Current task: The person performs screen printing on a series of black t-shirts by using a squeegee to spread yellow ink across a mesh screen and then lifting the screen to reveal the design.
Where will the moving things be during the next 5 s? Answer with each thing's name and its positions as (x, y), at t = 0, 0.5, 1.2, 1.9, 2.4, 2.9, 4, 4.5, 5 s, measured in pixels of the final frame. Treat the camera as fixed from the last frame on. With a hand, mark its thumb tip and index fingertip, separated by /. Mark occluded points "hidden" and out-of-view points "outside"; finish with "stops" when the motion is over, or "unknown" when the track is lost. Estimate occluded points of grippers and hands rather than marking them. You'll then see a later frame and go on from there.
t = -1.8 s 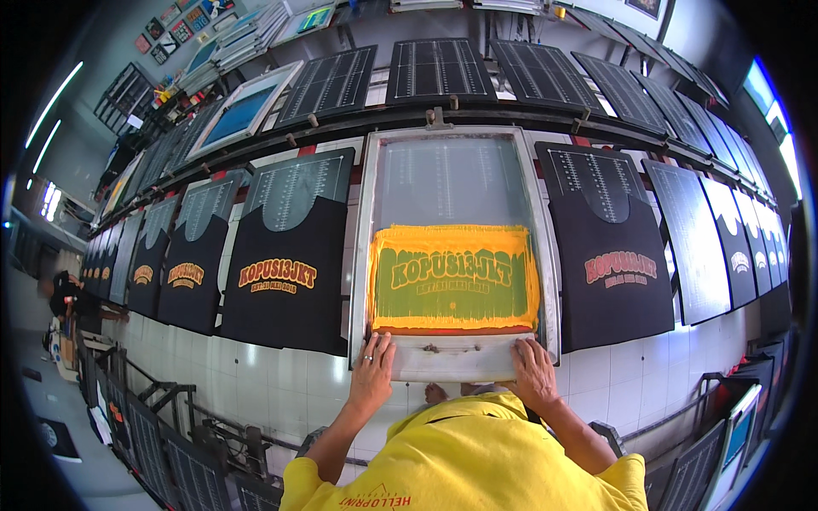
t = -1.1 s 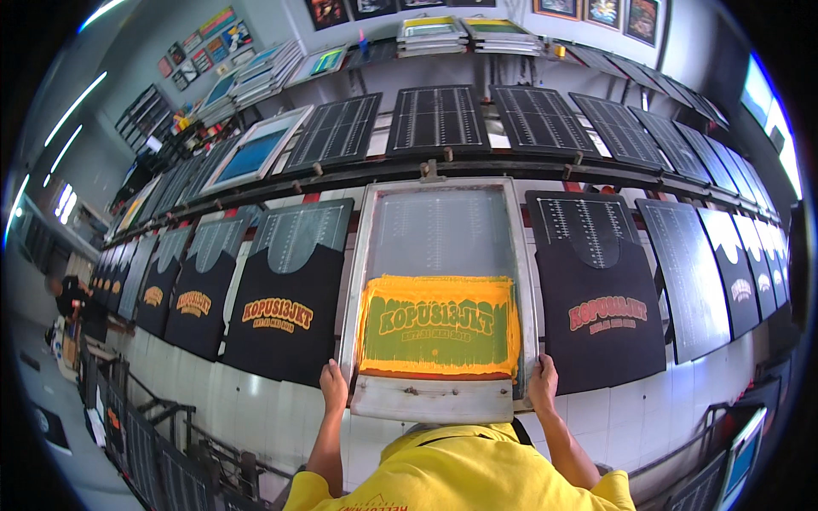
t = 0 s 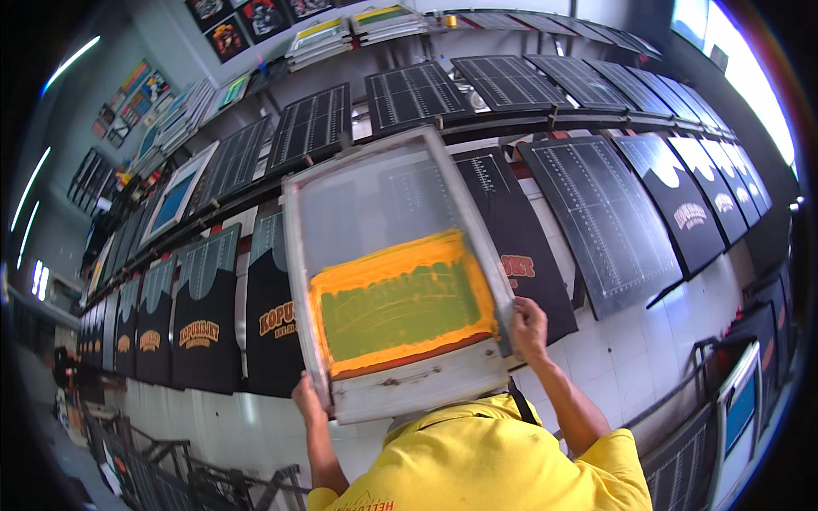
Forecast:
metal-framed mesh printing screen with yellow ink: (390, 268) (473, 255) (468, 250) (459, 251) (468, 250) stops
aluminium-handled squeegee with red blade: (419, 383) (419, 383) (419, 383) (419, 383) (488, 348) (493, 312) (495, 337) (492, 341) (472, 265)
left hand: (303, 372)/(315, 374) (392, 353)/(396, 372) (387, 344)/(393, 352) (389, 342)/(387, 347) (498, 381)/(496, 394) (502, 367)/(510, 382) (499, 375)/(501, 394) (440, 369)/(439, 342) (412, 283)/(420, 270)
right hand: (518, 310)/(515, 299) (591, 295)/(587, 287) (582, 292)/(578, 283) (579, 283)/(577, 271) (543, 360)/(520, 340) (523, 315)/(519, 301) (527, 335)/(521, 325) (557, 325)/(544, 308) (538, 254)/(532, 249)

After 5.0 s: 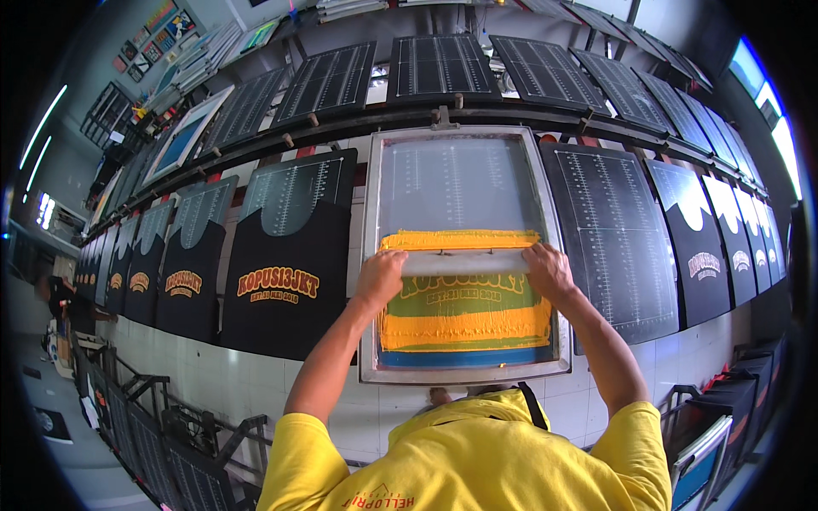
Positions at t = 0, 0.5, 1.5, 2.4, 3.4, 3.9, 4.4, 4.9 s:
metal-framed mesh printing screen with yellow ink: (461, 248) (461, 248) (461, 248) (461, 248) (460, 247) (506, 232) (621, 231) (666, 232)
aluminium-handled squeegee with red blade: (463, 261) (464, 355) (464, 279) (615, 328) stops
left hand: (393, 269)/(404, 257) (394, 356)/(402, 342) (391, 285)/(402, 273) (396, 371)/(385, 342) (337, 317)/(342, 321) (371, 319)/(375, 325) (521, 321)/(514, 314) (626, 303)/(622, 312)
right hand: (534, 267)/(528, 260) (540, 357)/(534, 341) (540, 288)/(528, 266) (552, 352)/(558, 330) (553, 315)/(555, 310) (594, 301)/(592, 292) (683, 282)/(680, 275) (713, 285)/(712, 277)

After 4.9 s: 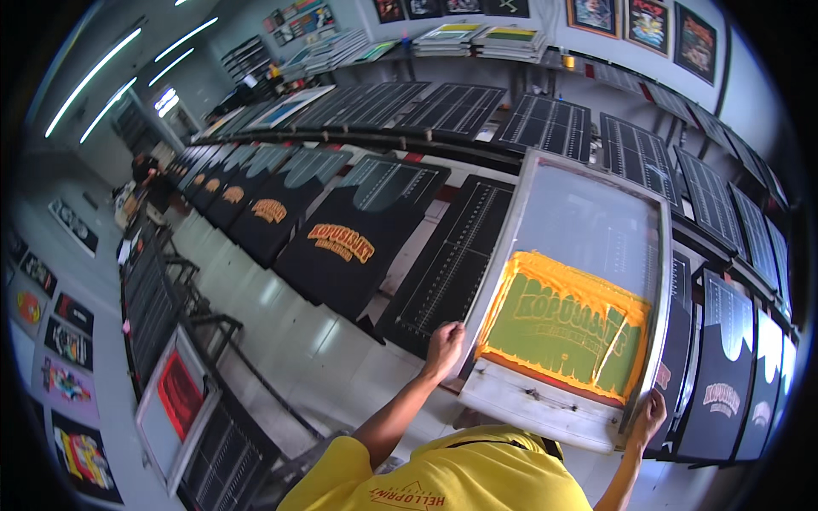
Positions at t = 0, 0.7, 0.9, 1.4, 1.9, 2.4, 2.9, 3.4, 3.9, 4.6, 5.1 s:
metal-framed mesh printing screen with yellow ink: (575, 291) (611, 319) (620, 326) stops
aluminium-handled squeegee with red blade: (542, 405) (542, 405) (542, 405) (542, 405) (542, 405) (542, 405) (563, 417) (585, 401) (607, 327) (579, 380) (560, 410)
left hand: (460, 325)/(460, 336) (500, 350)/(498, 357) (514, 355)/(508, 365) (514, 354)/(507, 354) (520, 354)/(513, 362) (521, 354)/(516, 358) (550, 425)/(545, 431) (582, 440)/(576, 450) (582, 441)/(571, 456) (582, 440)/(567, 455) (579, 445)/(571, 448)
right hand: (648, 399)/(651, 388) (661, 416)/(663, 409) (667, 420)/(668, 413) (666, 411)/(666, 405) (665, 411)/(666, 404) (661, 410)/(662, 405) (605, 452)/(618, 426) (620, 427)/(625, 413) (646, 353)/(651, 342) (626, 396)/(632, 385) (621, 423)/(621, 414)

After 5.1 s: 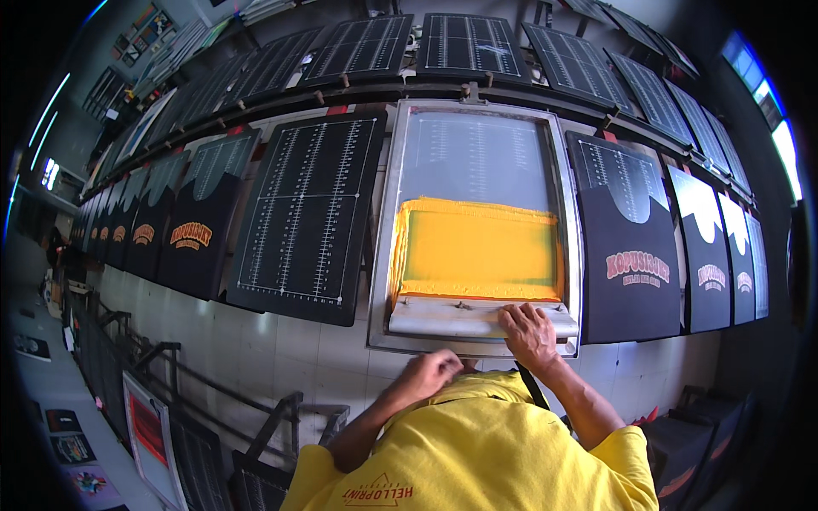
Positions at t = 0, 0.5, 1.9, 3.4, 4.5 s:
aluminium-handled squeegee with red blade: (476, 319) (477, 326) (477, 239) (478, 261) (475, 228)
left hand: (460, 364)/(457, 368) (406, 321)/(415, 305) (409, 228)/(418, 221) (400, 257)/(413, 247) (405, 222)/(416, 214)
right hand: (509, 328)/(505, 318) (553, 333)/(547, 313) (550, 250)/(546, 241) (554, 280)/(550, 269) (547, 245)/(544, 238)

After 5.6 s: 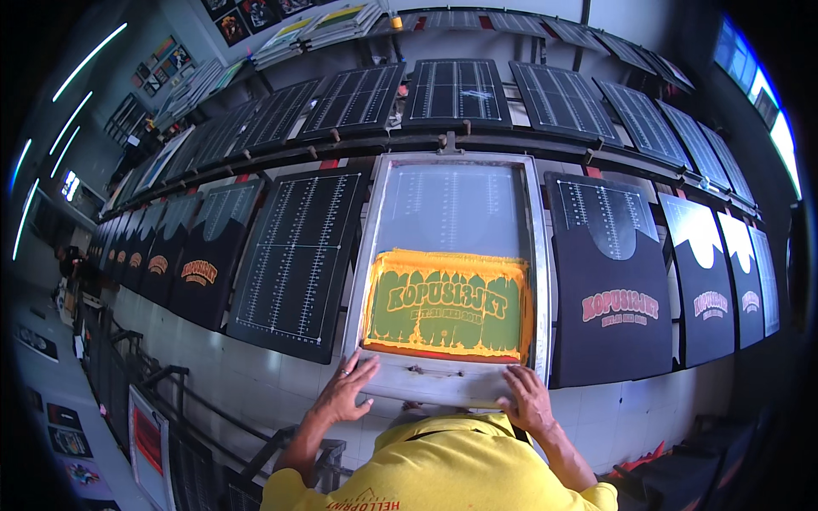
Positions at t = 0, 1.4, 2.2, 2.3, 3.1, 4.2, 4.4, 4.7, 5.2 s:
metal-framed mesh printing screen with yellow ink: (452, 266) (486, 262) (614, 284) (614, 281) stops
aluminium-handled squeegee with red blade: (437, 381) (589, 384) (589, 384) (589, 384) (589, 384) (591, 373) (592, 371) (596, 358) (604, 290)
left hand: (370, 399)/(374, 362) (356, 328)/(361, 339) (528, 347)/(519, 361) (529, 341)/(520, 357) (521, 338)/(514, 353) (582, 388)/(584, 392) (608, 414)/(602, 419) (609, 397)/(605, 399) (604, 393)/(601, 409)
right hand: (498, 401)/(506, 373) (582, 348)/(584, 335) (677, 349)/(675, 339) (678, 344)/(675, 335) (673, 339)/(672, 330) (642, 391)/(644, 366) (646, 394)/(641, 371) (640, 374)/(639, 355) (647, 307)/(649, 296)

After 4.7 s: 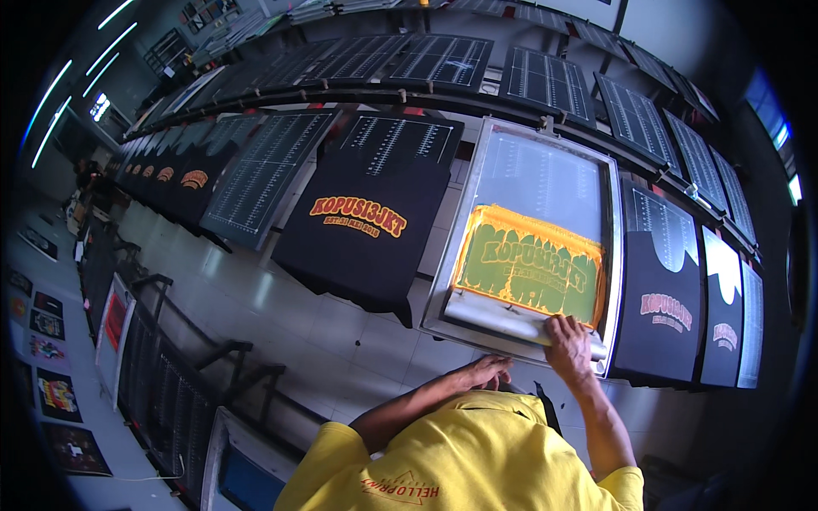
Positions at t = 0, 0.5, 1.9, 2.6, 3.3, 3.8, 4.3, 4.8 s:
aluminium-handled squeegee with red blade: (518, 324) (537, 255) (514, 333) (518, 283) (502, 348) (520, 266) (522, 266) (502, 350)
left hand: (511, 361)/(512, 367) (511, 359)/(506, 376) (497, 357)/(493, 346) (470, 256)/(480, 249) (451, 319)/(465, 307) (467, 239)/(483, 230) (464, 246)/(483, 237) (452, 319)/(464, 309)
right hand: (550, 347)/(550, 323) (568, 273)/(569, 260) (553, 341)/(551, 327) (587, 300)/(588, 288) (575, 368)/(580, 341) (589, 282)/(588, 272) (593, 295)/(593, 280) (572, 370)/(578, 345)

